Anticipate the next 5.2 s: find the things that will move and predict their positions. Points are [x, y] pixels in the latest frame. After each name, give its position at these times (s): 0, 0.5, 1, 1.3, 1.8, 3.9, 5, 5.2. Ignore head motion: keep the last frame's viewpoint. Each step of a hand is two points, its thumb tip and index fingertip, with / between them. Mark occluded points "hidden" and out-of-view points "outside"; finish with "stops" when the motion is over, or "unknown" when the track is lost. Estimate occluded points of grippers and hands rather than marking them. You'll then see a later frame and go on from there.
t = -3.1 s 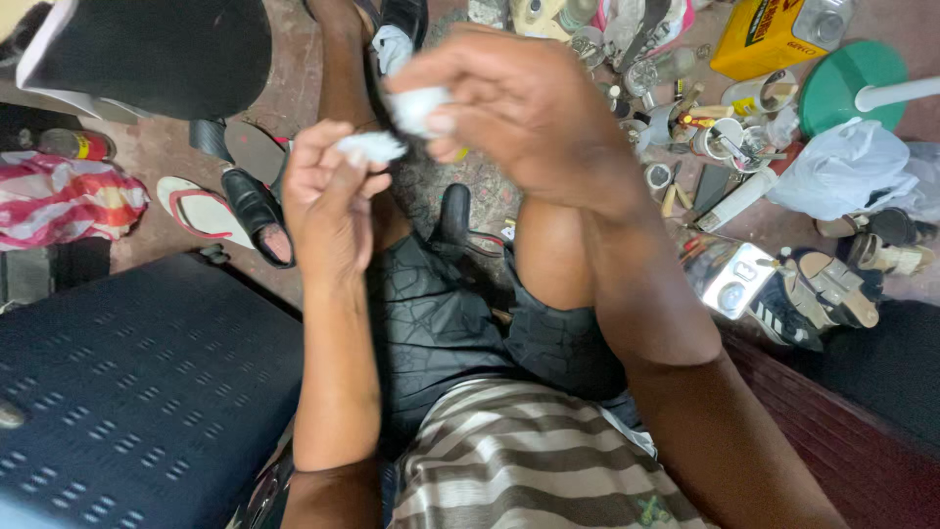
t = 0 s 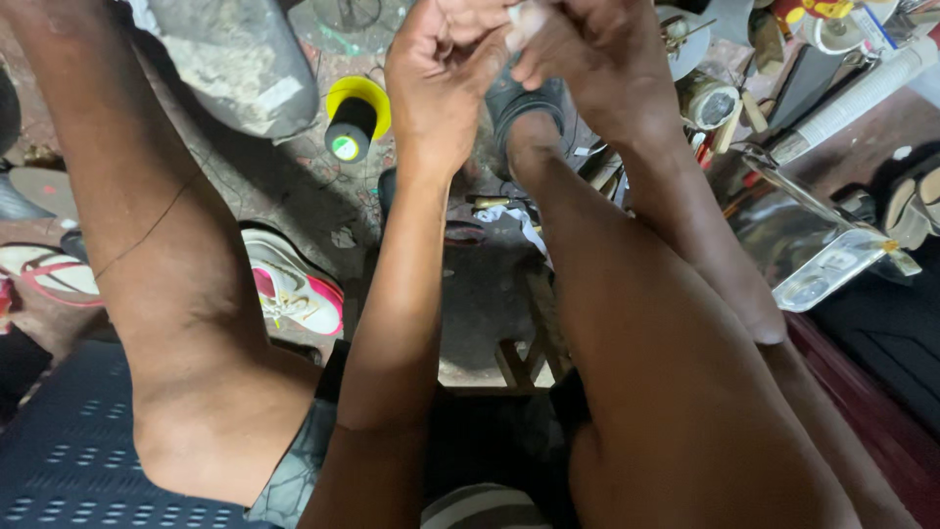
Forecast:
small clear bottle with yellow label: hidden hidden hidden [471, 30] [470, 43] hidden [454, 42] [456, 41]
small white cotton piece: [524, 22] hidden hidden hidden [527, 21] hidden [504, 31] [507, 31]
left hand: [513, 27]/[498, 7] [433, 55]/[435, 20] [441, 36]/[443, 18] [468, 34]/[464, 8] [419, 37]/[467, 32] [432, 58]/[445, 62] [437, 24]/[450, 24] [445, 22]/[450, 22]

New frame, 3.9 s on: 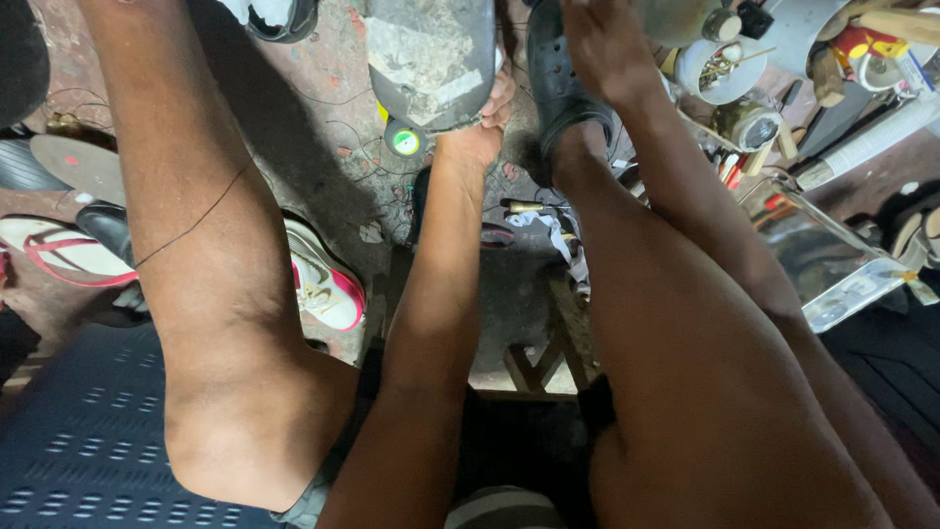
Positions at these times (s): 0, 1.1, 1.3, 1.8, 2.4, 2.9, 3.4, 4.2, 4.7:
small clear bottle with yellow label: hidden [514, 42] [520, 42] [522, 49] [557, 56] [566, 56] [569, 58] [565, 58] [571, 54]
small white cotton piece: hidden [573, 36] [576, 37] [575, 35] [599, 41] stops
left hand: [483, 56]/[495, 61] [501, 23]/[510, 24] [514, 21]/[515, 22] [547, 44]/[528, 25] [577, 65]/[557, 35] [583, 63]/[564, 41] [590, 65]/[572, 37] [583, 58]/[562, 42] [591, 57]/[569, 40]
right hand: [576, 7]/outside [586, 45]/[581, 39] [583, 52]/[589, 37] [583, 51]/[586, 30] [625, 44]/[609, 28] [616, 55]/[602, 34] [617, 58]/[604, 35] [615, 54]/[603, 32] [609, 64]/[601, 38]

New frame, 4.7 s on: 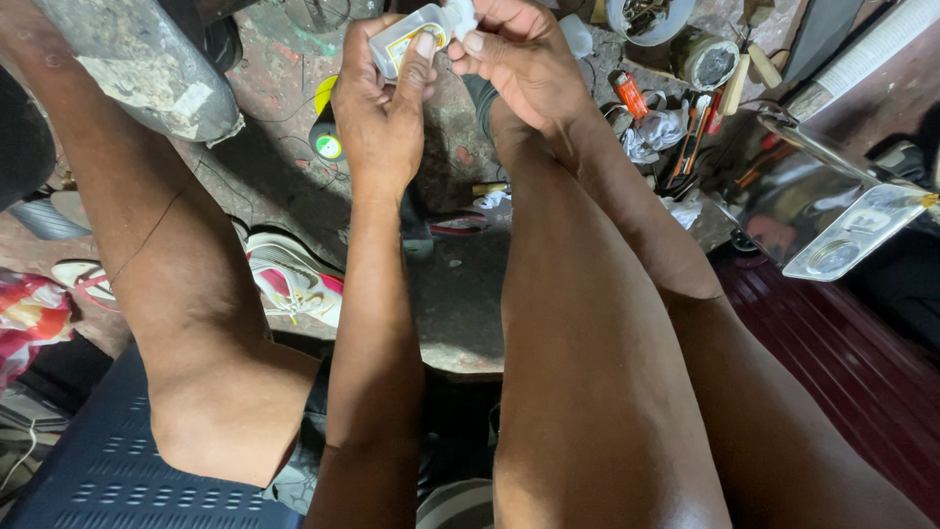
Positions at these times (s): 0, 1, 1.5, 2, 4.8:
left hand: [424, 40]/[406, 29] [430, 42]/[411, 32] [434, 42]/[412, 29] [433, 45]/[410, 31] [429, 61]/[416, 41]

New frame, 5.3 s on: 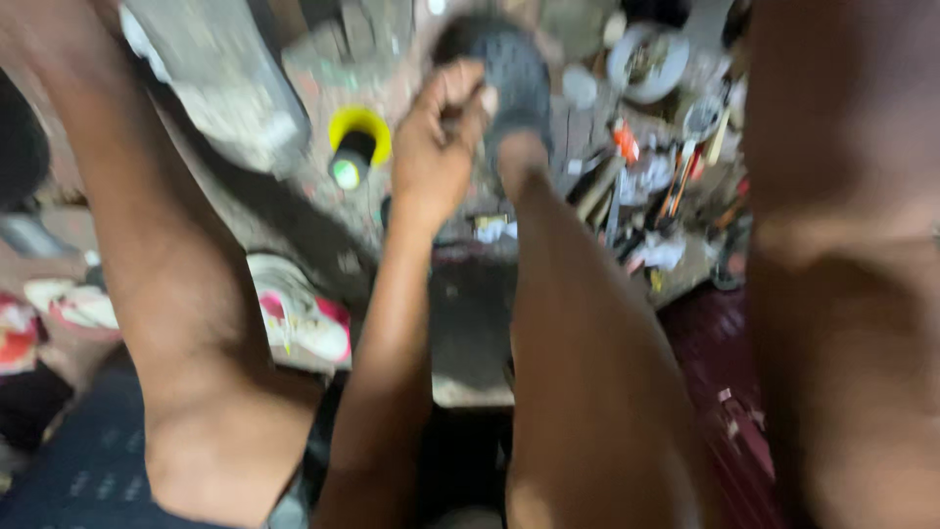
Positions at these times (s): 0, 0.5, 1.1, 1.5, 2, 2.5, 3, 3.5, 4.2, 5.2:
white sneaker with pink toe and loose red-edged sole: hidden [561, 21] outside outside outside outside outside outside outside outside
left hand: [489, 95]/[478, 66] [429, 122]/[412, 77] outside outside outside outside outside outside outside outside

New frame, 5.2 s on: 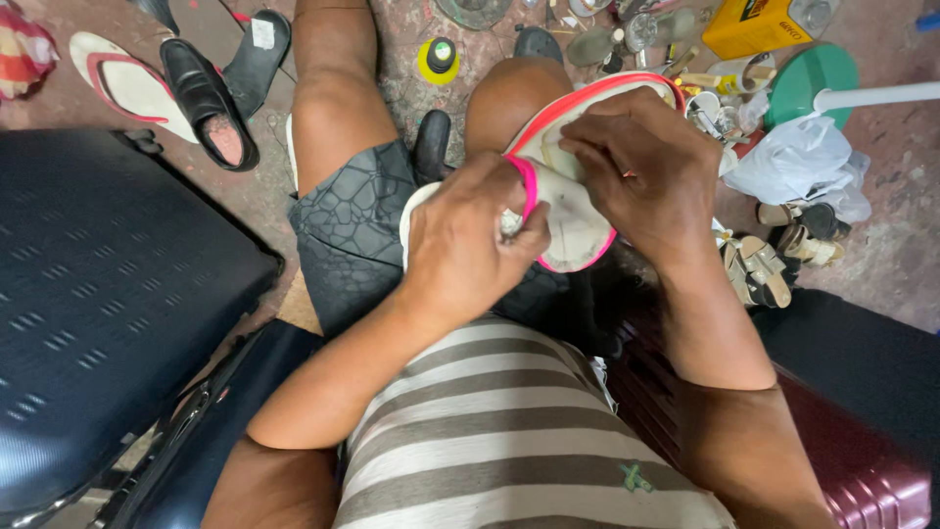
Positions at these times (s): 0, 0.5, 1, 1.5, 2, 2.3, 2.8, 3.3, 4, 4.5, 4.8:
white sneaker with pink toe and loose red-edged sole: [551, 198] [555, 197] [582, 195] [583, 187] [578, 187] [579, 188] [582, 180] [598, 179] [615, 186] [611, 184] [618, 176]
small white cotton piece: hidden hidden hidden [653, 144] hidden hidden hidden hidden hidden hidden [753, 83]
left hand: [539, 209]/[517, 198] [563, 226]/[551, 202] [572, 231]/[557, 228] [561, 219]/[545, 215] [557, 209]/[549, 196] [561, 205]/[554, 191] [559, 205]/[547, 187] [568, 198]/[558, 181] [577, 196]/[567, 184] [576, 190]/[561, 180] [580, 188]/[566, 176]
right hand: [570, 142]/[577, 135] [610, 155]/[625, 145] [629, 155]/[654, 146] [632, 131]/[660, 122] [604, 135]/[603, 124] [600, 132]/[607, 126] [682, 108]/[692, 95] [724, 124]/[735, 113] [665, 178]/[671, 181] [715, 153]/[722, 153] [761, 110]/[767, 104]

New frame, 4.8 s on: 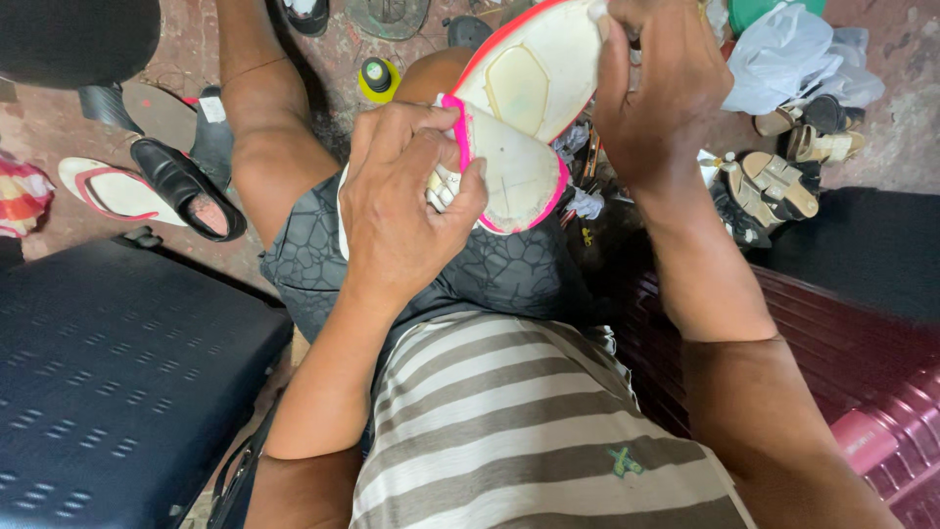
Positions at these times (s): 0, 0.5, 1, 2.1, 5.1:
white sneaker with pink toe and loose red-edged sole: [504, 144] [501, 143] [507, 148] [483, 121] hidden
left hand: [475, 168]/[454, 162] [476, 161]/[454, 156] [480, 163]/[457, 156] [482, 180]/[463, 131] unknown
right hand: [618, 32]/[618, 24] [625, 32]/[630, 24] [623, 45]/[634, 33] [560, 141]/[549, 118] [530, 150]/[518, 161]

